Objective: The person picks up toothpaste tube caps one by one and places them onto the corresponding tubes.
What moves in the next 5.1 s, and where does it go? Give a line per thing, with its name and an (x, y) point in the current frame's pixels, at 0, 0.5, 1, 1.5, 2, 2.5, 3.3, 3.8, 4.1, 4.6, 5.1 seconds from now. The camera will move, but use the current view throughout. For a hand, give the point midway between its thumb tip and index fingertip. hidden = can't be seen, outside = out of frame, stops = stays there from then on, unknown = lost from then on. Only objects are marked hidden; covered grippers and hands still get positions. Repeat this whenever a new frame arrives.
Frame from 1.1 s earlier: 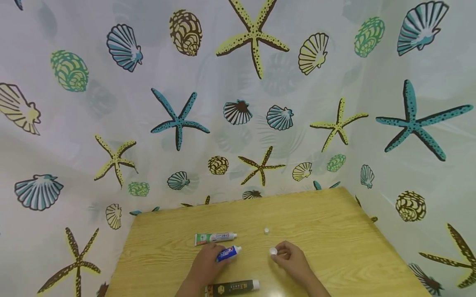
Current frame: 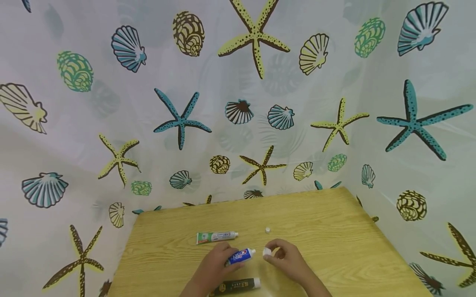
blue toothpaste tube: (232, 260) (235, 263) (237, 264) (238, 267) (241, 268) stops
large white cap: (267, 252) (261, 257) (261, 258) (262, 260) stops
left hand: (244, 254) (246, 257) (248, 259) (250, 261) (252, 262) stops

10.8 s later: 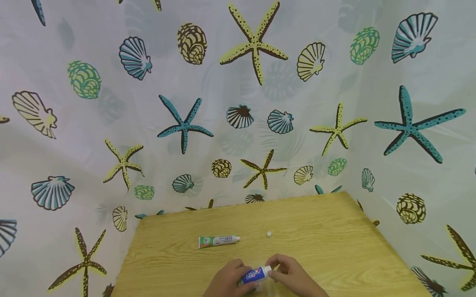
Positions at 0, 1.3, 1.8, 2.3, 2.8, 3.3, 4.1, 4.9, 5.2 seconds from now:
blue toothpaste tube: (245, 278) (246, 279) (246, 279) (245, 279) (242, 278) (233, 273) stops
large white cap: (268, 271) (268, 272) (268, 272) (267, 272) (263, 272) (255, 268) (252, 269) stops
left hand: (257, 273) (257, 274) (257, 274) (256, 274) (254, 273) (246, 269) (243, 268) stops

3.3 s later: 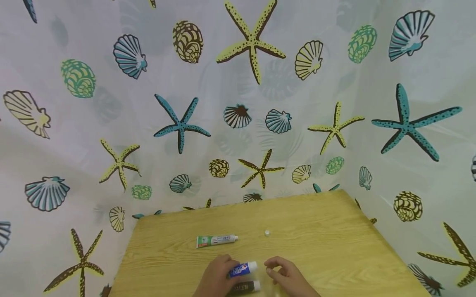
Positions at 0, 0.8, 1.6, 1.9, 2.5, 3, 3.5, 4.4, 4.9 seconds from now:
left hand: (244, 268) (241, 267) (241, 268) (239, 267) (232, 261) (228, 248) (224, 239) (226, 232) (227, 233)
right hand: (266, 260) (268, 261) (269, 261) (271, 257) (273, 249) (271, 241) (269, 236) (266, 229) (265, 230)

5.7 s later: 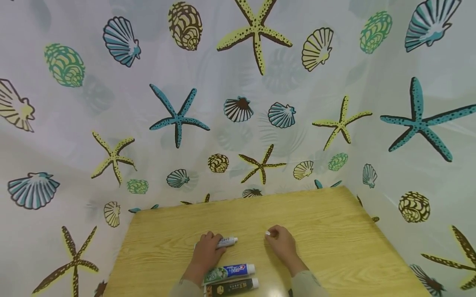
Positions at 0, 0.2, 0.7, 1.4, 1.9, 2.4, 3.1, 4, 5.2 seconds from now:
green and white toothpaste tube: (218, 243) (218, 245) (216, 249) (219, 254) (224, 258) (229, 259) (233, 262) (236, 262) (239, 262)
small white cap: (268, 233) (267, 234) (269, 242) (270, 250) (269, 254) (263, 256) stops
left hand: (227, 238) (226, 239) (225, 243) (227, 247) (232, 252) (236, 253) (240, 256) (242, 258) (246, 257)
right hand: (267, 230) (265, 230) (267, 237) (267, 244) (268, 249) (262, 251) (256, 253) (256, 252) (262, 248)

